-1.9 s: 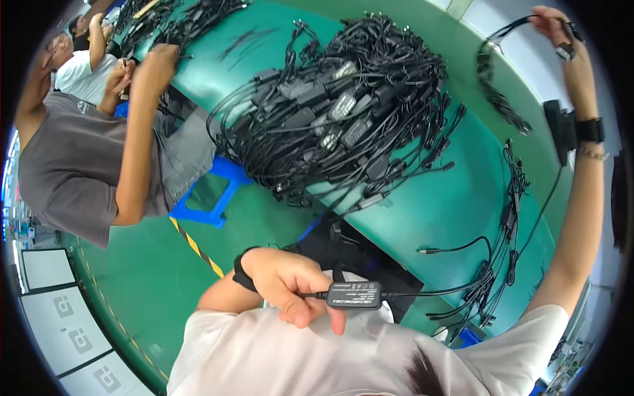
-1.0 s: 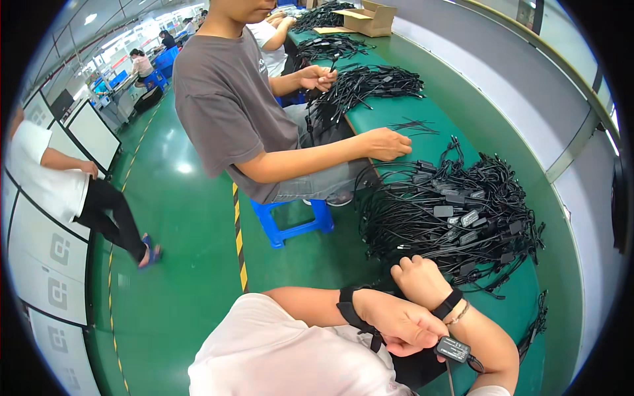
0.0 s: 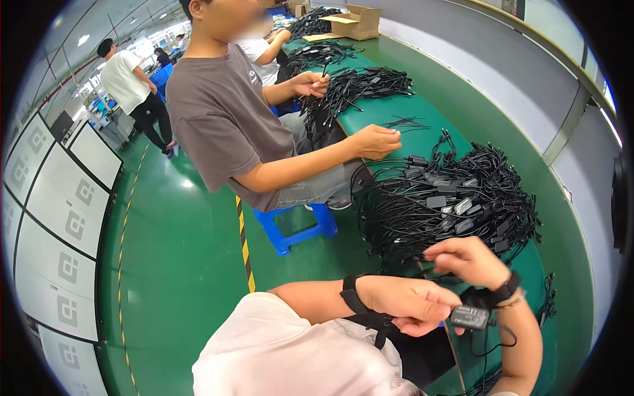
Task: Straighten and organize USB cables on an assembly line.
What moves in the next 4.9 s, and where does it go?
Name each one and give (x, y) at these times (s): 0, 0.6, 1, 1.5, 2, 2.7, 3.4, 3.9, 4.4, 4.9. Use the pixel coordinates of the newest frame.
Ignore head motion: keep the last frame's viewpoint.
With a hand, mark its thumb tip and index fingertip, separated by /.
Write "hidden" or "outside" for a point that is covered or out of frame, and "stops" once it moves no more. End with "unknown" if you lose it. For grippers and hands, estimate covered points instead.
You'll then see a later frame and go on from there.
black USB cable with inline box: (470, 318) (505, 216) (506, 320) (532, 305) (519, 317) (515, 311) (512, 320) (520, 317) (530, 319) (532, 315)
black USB cable with inline box: hidden (585, 293) (585, 293) (585, 293) (585, 293) (585, 293) (585, 293) (585, 293) (567, 247) (570, 225)
left hand: (449, 309)/(456, 331) (479, 207)/(508, 231) (512, 319)/(511, 329) (574, 274)/(573, 289) (558, 287)/(561, 292) (549, 287)/(555, 282) (540, 312)/(543, 317) (539, 313)/(536, 320) stops
right hand: (442, 263)/(430, 254) (568, 290)/(543, 277) (582, 328)/(576, 319) (581, 330)/(575, 325) (545, 321)/(541, 315) (534, 334)/(531, 336) (549, 314)/(563, 307) (546, 308)/(545, 304) (582, 274)/(581, 280) (609, 223)/(603, 225)

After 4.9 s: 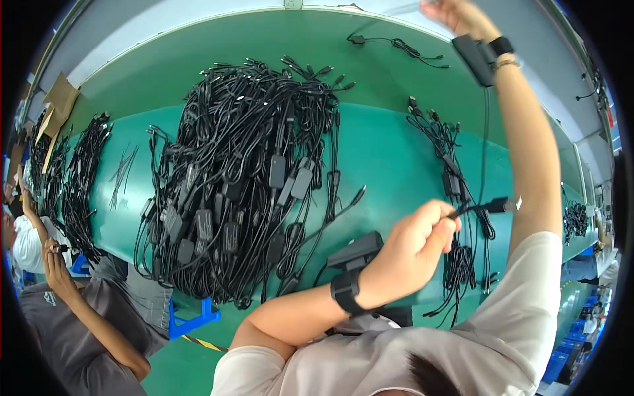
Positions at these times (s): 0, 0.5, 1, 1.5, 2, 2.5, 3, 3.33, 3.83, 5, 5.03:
black USB cable with inline box: (436, 226) (460, 287) (398, 277) (386, 276) (388, 269) (427, 252) (432, 298) (429, 284) (422, 267) (413, 262) (414, 262)
black USB cable with inline box: (376, 38) (297, 80) (208, 152) hidden hidden hidden hidden hidden hidden hidden hidden
left hand: (451, 220)/(454, 224) (474, 267)/(472, 264) (402, 279)/(409, 282) (408, 216)/(416, 229) (422, 196)/(426, 210) (458, 215)/(451, 220) (453, 232)/(466, 251) (446, 229)/(449, 239) (432, 205)/(435, 216) (433, 199)/(432, 210) (433, 199)/(433, 210)

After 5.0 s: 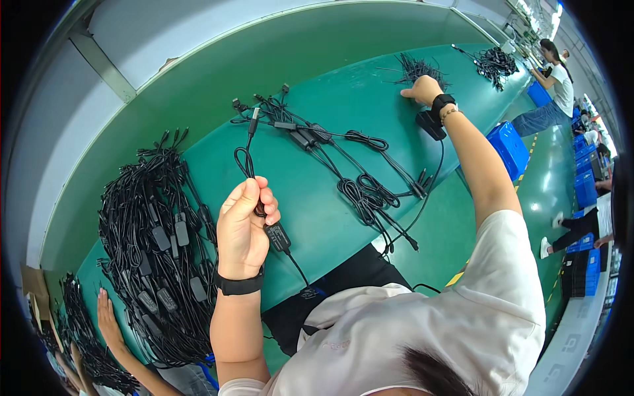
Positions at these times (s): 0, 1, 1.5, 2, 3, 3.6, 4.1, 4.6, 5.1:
black USB cable with inline box: (277, 236) (283, 240) (278, 241) (280, 257) (274, 242) (270, 240) (268, 245) (265, 239) (280, 242)
thin black twist tie: hidden (306, 168) (259, 187) (296, 205) (273, 191) (273, 192) (270, 190) (263, 185) (271, 183)
left hand: (247, 177)/(261, 184) (271, 177)/(287, 183) (261, 180)/(282, 191) (287, 198)/(303, 223) (256, 182)/(270, 185) (256, 189)/(266, 196) (262, 190)/(266, 195) (251, 186)/(259, 192) (254, 186)/(264, 186)
right hand: (405, 91)/(418, 98) (313, 167)/(312, 166) (297, 185)/(288, 171) (299, 190)/(285, 193) (284, 194)/(282, 184) (276, 191)/(280, 199) (276, 196)/(276, 185) (272, 182)/(275, 179) (300, 208)/(291, 197)

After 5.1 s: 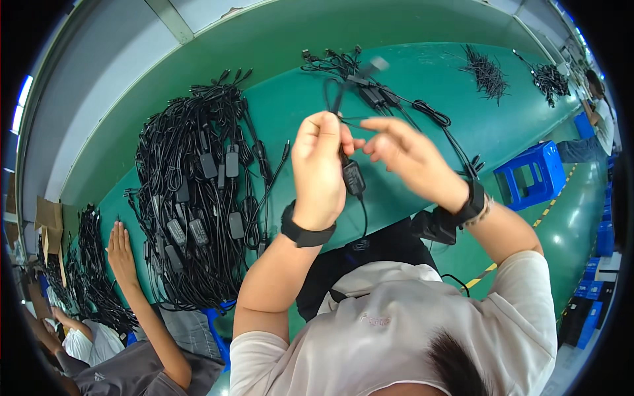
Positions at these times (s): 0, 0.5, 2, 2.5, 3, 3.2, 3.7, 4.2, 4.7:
black USB cable with inline box: (353, 177) (421, 117) hidden (399, 92) stops
black USB cable with inline box: hidden hidden (337, 112) (301, 136) (383, 216) (321, 199) (346, 221) (327, 175) (343, 189)
left hand: (335, 118)/(343, 122) (354, 76)/(345, 69) (347, 165)/(343, 143) (349, 239)/(309, 216) (219, 76)/(246, 63) (251, 56)/(275, 51) (340, 108)/(360, 112) (255, 94)/(285, 95) (303, 96)/(318, 99)
right hand: (372, 153)/(362, 142) (471, 158)/(456, 150) (363, 36)/(331, 27) unknown

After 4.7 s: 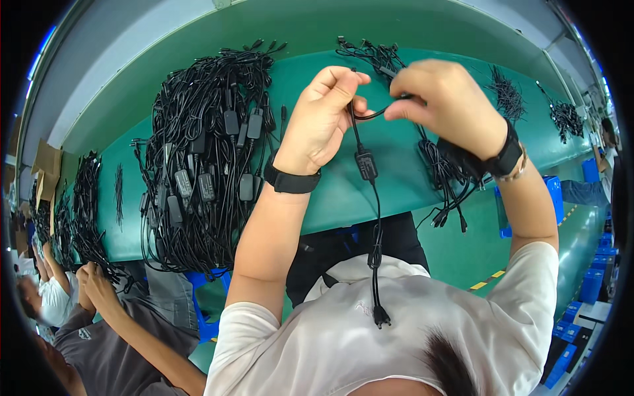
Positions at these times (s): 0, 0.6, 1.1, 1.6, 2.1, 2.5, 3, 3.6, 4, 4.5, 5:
black USB cable with inline box: (366, 164) (366, 164) (358, 157) (364, 157) (376, 87) (393, 113) (372, 147) (359, 151) (370, 158) (345, 150) (343, 156)
left hand: (347, 69)/(359, 76) (360, 76)/(370, 90) (342, 67)/(346, 79) (345, 61)/(361, 70) (397, 104)/(399, 107) (389, 161)/(358, 111) (363, 67)/(390, 95) (355, 84)/(374, 106) (380, 116)/(384, 138) (347, 93)/(354, 114) (349, 97)/(356, 116)
right hand: (400, 111)/(404, 100) (381, 86)/(384, 71) (373, 49)/(369, 43) (345, 71)/(341, 77) outside/(377, 4) outside/(416, 9) (379, 50)/(372, 53) (371, 56)/(366, 73) (381, 94)/(381, 104) (504, 73)/(504, 72) (512, 105)/(511, 103)

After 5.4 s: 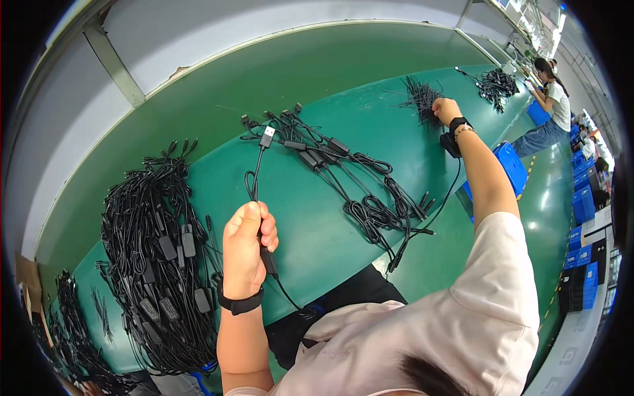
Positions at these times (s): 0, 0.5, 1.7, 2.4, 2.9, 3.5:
black USB cable with inline box: (267, 261) (268, 258) (272, 271) (268, 255) (265, 257) (280, 233)
thin black twist tie: hidden hidden (268, 218) (279, 204) (272, 216) hidden
right hand: (438, 110)/(436, 107) (433, 89)/(431, 86) (294, 214)/(287, 210) (288, 194)/(294, 209) (275, 205)/(271, 206) (286, 208)/(274, 203)

